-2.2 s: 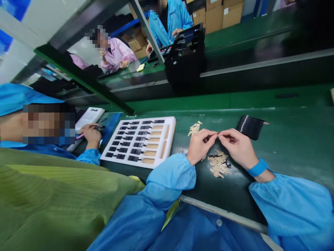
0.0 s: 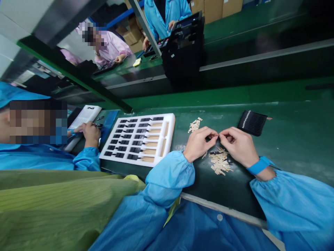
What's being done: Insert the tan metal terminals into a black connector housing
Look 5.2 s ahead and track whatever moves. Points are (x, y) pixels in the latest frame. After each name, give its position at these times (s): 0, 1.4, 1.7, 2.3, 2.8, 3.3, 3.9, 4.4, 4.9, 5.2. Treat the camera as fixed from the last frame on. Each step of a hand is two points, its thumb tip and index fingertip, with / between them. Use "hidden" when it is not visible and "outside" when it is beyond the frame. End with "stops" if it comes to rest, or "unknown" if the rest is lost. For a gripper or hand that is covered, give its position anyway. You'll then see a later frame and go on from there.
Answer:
small black and orange flex strip: (219, 135) (219, 133) (210, 125) (214, 126) (230, 127) hidden hidden (227, 118) (227, 129) (226, 129)
flat black connector housing: hidden hidden hidden hidden hidden (243, 120) (242, 121) (225, 134) (221, 133) (222, 131)
left hand: (216, 137)/(218, 137) (219, 134)/(216, 134) (211, 126)/(208, 126) (211, 131)/(213, 129) (221, 139)/(221, 134) (207, 128)/(208, 124) (209, 130)/(214, 128) (219, 137)/(223, 129) (219, 137)/(219, 134) (223, 137)/(223, 132)
right hand: (222, 136)/(220, 138) (220, 136)/(216, 131) (221, 134)/(213, 132) (226, 132)/(220, 131) (230, 126)/(233, 129) (246, 126)/(248, 112) (248, 129)/(247, 112) (236, 135)/(231, 116) (226, 132)/(228, 132) (227, 132)/(228, 131)

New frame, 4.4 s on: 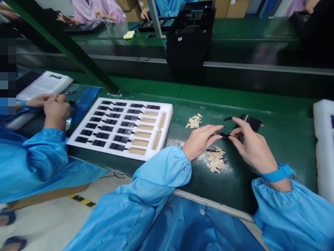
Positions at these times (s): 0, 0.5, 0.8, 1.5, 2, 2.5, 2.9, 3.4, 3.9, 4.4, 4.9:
small black and orange flex strip: (228, 119) (227, 130) (225, 130) (226, 130) (225, 130) (224, 130) (224, 130) (226, 129) (220, 134) (226, 133) (225, 134)
flat black connector housing: (224, 135) (219, 133) (220, 131) (220, 131) (219, 131) (220, 131) (220, 131) (213, 126) (211, 130) (213, 131) (220, 133)
left hand: (219, 137)/(223, 130) (216, 136)/(216, 134) (221, 137)/(220, 132) (221, 137)/(220, 133) (222, 137)/(221, 133) (222, 137)/(221, 133) (221, 138)/(221, 133) (219, 128)/(216, 131) (218, 134)/(214, 135) (219, 134)/(216, 134) (218, 140)/(222, 134)
right hand: (233, 137)/(233, 118) (226, 133)/(227, 133) (226, 132)/(227, 132) (227, 133)/(226, 132) (228, 134)/(225, 132) (228, 134)/(225, 132) (228, 134)/(225, 132) (229, 132)/(229, 130) (226, 134)/(224, 129) (226, 134)/(227, 135) (222, 135)/(225, 136)

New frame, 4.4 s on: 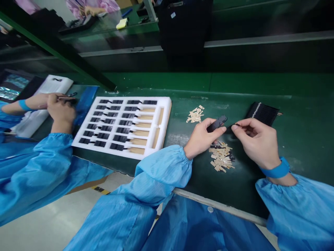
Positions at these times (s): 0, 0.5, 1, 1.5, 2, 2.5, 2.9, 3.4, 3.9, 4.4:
small black and orange flex strip: (233, 126) (231, 127) (231, 127) (231, 127) (231, 127) (231, 127) (231, 129) (229, 130) (228, 126) (225, 127)
flat black connector housing: (217, 124) (226, 126) (227, 126) (227, 126) (227, 126) (227, 126) (227, 126) (226, 127) (224, 127) (222, 126)
left hand: (224, 128)/(221, 127) (224, 134)/(229, 127) (225, 134)/(229, 127) (224, 134)/(229, 127) (224, 134)/(229, 127) (225, 134)/(229, 127) (227, 133)/(227, 128) (227, 133)/(226, 129) (224, 132)/(224, 128) (227, 130)/(221, 128)
right hand: (233, 127)/(234, 129) (228, 129)/(231, 130) (228, 129)/(232, 130) (228, 129)/(232, 130) (228, 129)/(232, 130) (228, 129)/(231, 131) (230, 130)/(232, 131) (230, 132)/(232, 132) (234, 129)/(239, 121) (232, 130)/(232, 127)

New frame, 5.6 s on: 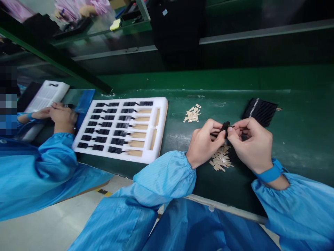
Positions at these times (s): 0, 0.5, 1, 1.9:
left hand: (226, 133)/(224, 130) (226, 134)/(225, 131) (233, 130)/(222, 129) (228, 132)/(225, 137)
right hand: (230, 130)/(234, 132) (232, 129)/(236, 123) (234, 125)/(236, 127) (229, 131)/(232, 131)

